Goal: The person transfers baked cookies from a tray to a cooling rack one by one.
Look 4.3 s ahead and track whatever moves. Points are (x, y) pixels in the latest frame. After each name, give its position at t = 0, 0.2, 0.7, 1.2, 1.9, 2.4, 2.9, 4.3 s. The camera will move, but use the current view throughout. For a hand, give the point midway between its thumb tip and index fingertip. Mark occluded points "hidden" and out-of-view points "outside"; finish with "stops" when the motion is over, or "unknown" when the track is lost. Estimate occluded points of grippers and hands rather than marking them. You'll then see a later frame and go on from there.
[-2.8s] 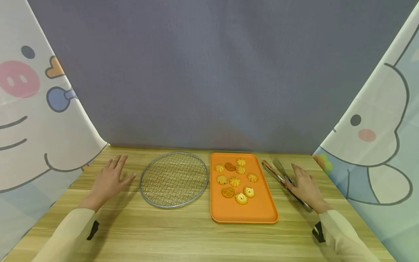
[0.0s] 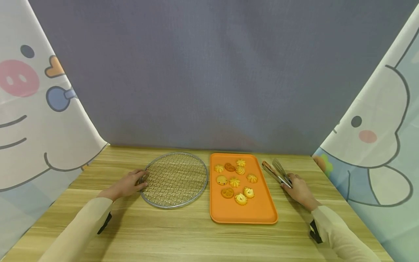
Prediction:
metal tongs: (285, 182) (286, 181) (287, 177) (288, 173) (287, 174) (285, 178) (283, 180) (281, 179)
right hand: (288, 183) (289, 183) (291, 179) (291, 174) (288, 177) (285, 181) (282, 182) (280, 182)

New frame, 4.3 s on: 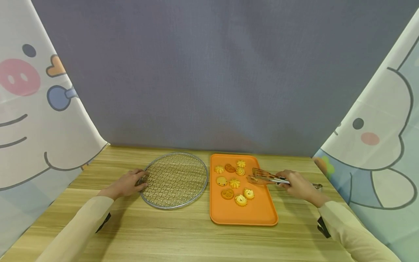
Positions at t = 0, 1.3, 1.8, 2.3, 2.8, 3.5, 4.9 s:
metal tongs: (282, 180) (280, 178) (275, 176) (261, 174) (244, 172) (224, 168) (198, 159)
golden ridged cookie: (252, 179) (252, 177) (246, 174) (234, 174) (219, 172) (200, 170) (178, 160)
right hand: (280, 183) (279, 182) (273, 179) (260, 176) (242, 174) (220, 170) (194, 159)

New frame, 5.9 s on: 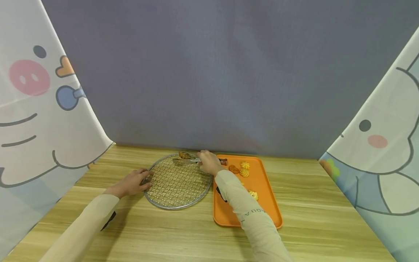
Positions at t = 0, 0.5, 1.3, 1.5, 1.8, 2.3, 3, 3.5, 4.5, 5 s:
metal tongs: (199, 160) (202, 157) (214, 157) (220, 158) (230, 160) (245, 165) (266, 173) (272, 176) stops
right hand: (195, 162) (197, 159) (211, 158) (217, 160) (228, 161) (243, 166) (264, 174) (270, 179) stops

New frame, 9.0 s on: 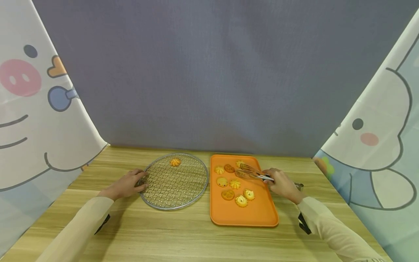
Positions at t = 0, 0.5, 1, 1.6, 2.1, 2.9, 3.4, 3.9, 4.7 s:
metal tongs: (266, 177) (265, 177) (266, 177) (262, 173) (249, 172) (225, 169) (214, 165) (210, 164) (210, 163)
round swirl cookie: (241, 172) (240, 172) (241, 171) (237, 168) (224, 167) (201, 166) (191, 164) (189, 163) (188, 165)
right hand: (265, 180) (263, 179) (265, 179) (260, 176) (246, 174) (221, 170) (210, 167) (206, 165) (206, 165)

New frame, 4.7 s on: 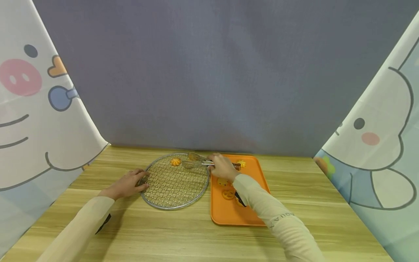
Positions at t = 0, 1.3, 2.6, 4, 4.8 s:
metal tongs: (210, 163) (237, 163) (244, 169) (242, 169) (237, 166)
yellow ridged cookie: (220, 170) (220, 170) (220, 170) (220, 169) (213, 164)
right hand: (207, 164) (234, 164) (241, 172) (239, 171) (233, 167)

